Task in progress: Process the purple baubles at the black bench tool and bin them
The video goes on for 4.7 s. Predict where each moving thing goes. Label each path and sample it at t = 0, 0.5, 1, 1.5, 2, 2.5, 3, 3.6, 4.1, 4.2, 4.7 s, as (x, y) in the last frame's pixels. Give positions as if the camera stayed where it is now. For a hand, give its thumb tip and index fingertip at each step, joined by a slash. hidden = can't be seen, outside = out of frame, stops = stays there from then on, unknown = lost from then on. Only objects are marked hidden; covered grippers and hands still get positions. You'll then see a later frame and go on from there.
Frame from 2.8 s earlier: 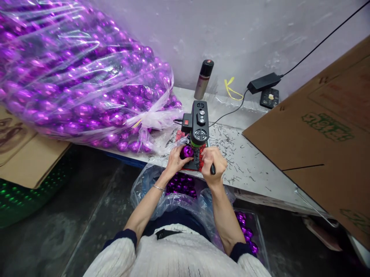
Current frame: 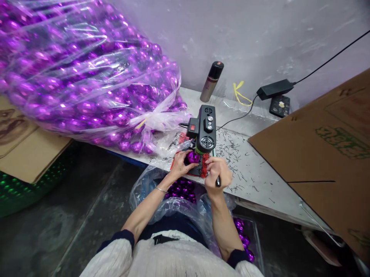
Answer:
black press lever handle: (218, 181) (215, 180) (213, 180) (213, 179) (213, 180) (215, 180) (215, 180) (213, 181) (210, 181) (210, 182) (207, 180)
shiny purple bauble: hidden hidden hidden (172, 153) (189, 159) stops
left hand: (197, 163)/(192, 151) (187, 186)/(189, 174) (169, 126)/(168, 122) (169, 150)/(174, 148) (193, 163)/(189, 149) (196, 164)/(193, 150) (196, 162)/(190, 148) (195, 164)/(192, 151) stops
right hand: (213, 165)/(205, 170) (211, 166)/(203, 171) (210, 166)/(202, 172) (211, 165)/(203, 172) (211, 165)/(203, 171) (211, 165)/(203, 170) (211, 164)/(203, 169) (209, 167)/(202, 170) (207, 170)/(201, 171) stops

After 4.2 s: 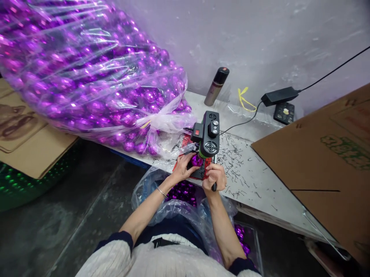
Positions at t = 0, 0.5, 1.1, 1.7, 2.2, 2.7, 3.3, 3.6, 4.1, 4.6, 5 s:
black press lever handle: (214, 185) (211, 183) (220, 182) (219, 183) (219, 182) (220, 183) (222, 182) (222, 183) (222, 183) (217, 186) (214, 186)
shiny purple bauble: (197, 161) (196, 161) (189, 198) hidden hidden hidden hidden hidden hidden hidden hidden
shiny purple bauble: hidden hidden hidden hidden (181, 135) (177, 167) (194, 162) (194, 161) (199, 162) (198, 160) (197, 160)
left hand: (198, 167)/(196, 154) (199, 166)/(196, 154) (182, 153)/(184, 147) (191, 135)/(191, 137) (186, 136)/(183, 133) (177, 161)/(178, 154) (196, 166)/(194, 153) (198, 166)/(195, 153) (201, 168)/(198, 154) stops
right hand: (211, 174)/(205, 175) (210, 173)/(204, 176) (216, 168)/(209, 175) (216, 168)/(208, 174) (218, 168)/(209, 174) (218, 167)/(209, 174) (218, 166)/(210, 172) (218, 167)/(209, 172) (217, 167)/(209, 171) (212, 171)/(206, 173) (211, 174)/(204, 175)

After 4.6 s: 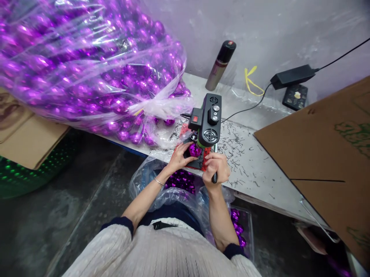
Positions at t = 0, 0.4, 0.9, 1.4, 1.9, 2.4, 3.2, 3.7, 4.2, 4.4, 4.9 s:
black press lever handle: (214, 177) (211, 177) (210, 176) (218, 175) (218, 175) (222, 173) stops
shiny purple bauble: (195, 150) (194, 150) (194, 150) (177, 190) hidden hidden hidden hidden hidden hidden hidden
shiny purple bauble: (169, 121) (169, 121) (169, 121) (169, 121) (172, 128) (171, 132) (194, 151) (189, 152) (183, 148) (182, 148) (193, 150)
left hand: (198, 158)/(195, 144) (198, 159)/(195, 145) (199, 158)/(195, 143) (178, 146)/(172, 131) (175, 128)/(174, 123) (178, 134)/(172, 127) (197, 158)/(192, 145) (193, 158)/(189, 143) (183, 150)/(181, 140) (178, 146)/(182, 141) (197, 157)/(193, 143)
right hand: (211, 162)/(204, 164) (209, 165)/(202, 165) (211, 165)/(203, 167) (216, 158)/(206, 165) (215, 159)/(206, 166) (218, 156)/(210, 164) stops

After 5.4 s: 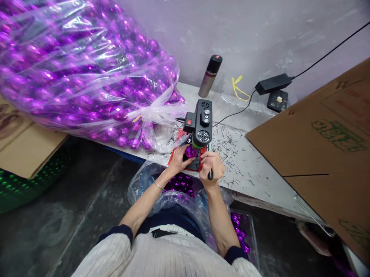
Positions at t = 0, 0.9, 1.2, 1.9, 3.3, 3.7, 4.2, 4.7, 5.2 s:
black press lever handle: (210, 174) (202, 175) (220, 166) (212, 172) (213, 171) (213, 172) (211, 174) (207, 175) (206, 175)
left hand: (194, 158)/(190, 145) (194, 158)/(191, 145) (193, 167)/(189, 152) (180, 119)/(177, 117) (191, 158)/(186, 144) (194, 161)/(191, 145) stops
right hand: (207, 160)/(200, 164) (203, 164)/(198, 167) (214, 153)/(206, 163) (209, 157)/(202, 165) (210, 157)/(202, 163) (210, 156)/(202, 162) (207, 159)/(201, 163) (204, 164)/(198, 166) (206, 163)/(199, 166)

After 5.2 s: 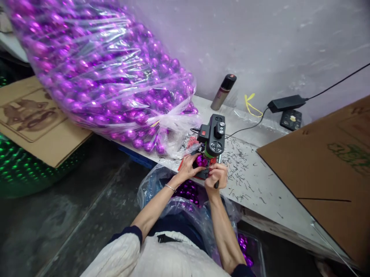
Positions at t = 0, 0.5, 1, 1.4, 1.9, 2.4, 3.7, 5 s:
black press lever handle: (216, 184) (223, 181) (222, 182) (222, 182) (224, 181) stops
shiny purple bauble: (202, 161) (187, 195) hidden hidden hidden hidden hidden hidden
shiny purple bauble: hidden hidden hidden (183, 141) (189, 152) (200, 162) stops
left hand: (205, 168)/(201, 154) (188, 163)/(186, 150) unknown
right hand: (217, 172)/(210, 175) (222, 167)/(213, 173) (220, 168)/(212, 173) (219, 168)/(212, 173) (221, 166)/(213, 172) (222, 166)/(214, 170) (220, 167)/(213, 172) (224, 167)/(215, 173)

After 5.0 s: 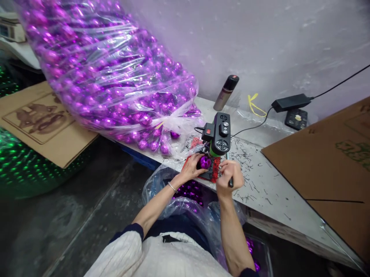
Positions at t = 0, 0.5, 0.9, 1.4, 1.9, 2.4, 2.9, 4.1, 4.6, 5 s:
shiny purple bauble: (205, 162) (189, 183) hidden hidden hidden hidden hidden hidden hidden hidden
shiny purple bauble: (174, 134) (174, 134) (177, 135) (185, 149) (202, 159) (205, 160) (205, 161) (199, 182) hidden hidden
left hand: (208, 170)/(205, 154) (188, 153)/(187, 142) (180, 139)/(183, 131) (182, 144)/(185, 144) (206, 166)/(200, 152) (209, 168)/(204, 153) (208, 168)/(203, 154) (201, 190)/(200, 168) unknown
right hand: (229, 166)/(219, 172) (231, 163)/(221, 171) (230, 163)/(221, 171) (231, 161)/(222, 169) (229, 163)/(221, 169) (227, 165)/(219, 170) (221, 171)/(214, 174) (230, 164)/(220, 171) (227, 166)/(218, 172) (225, 166)/(217, 172)

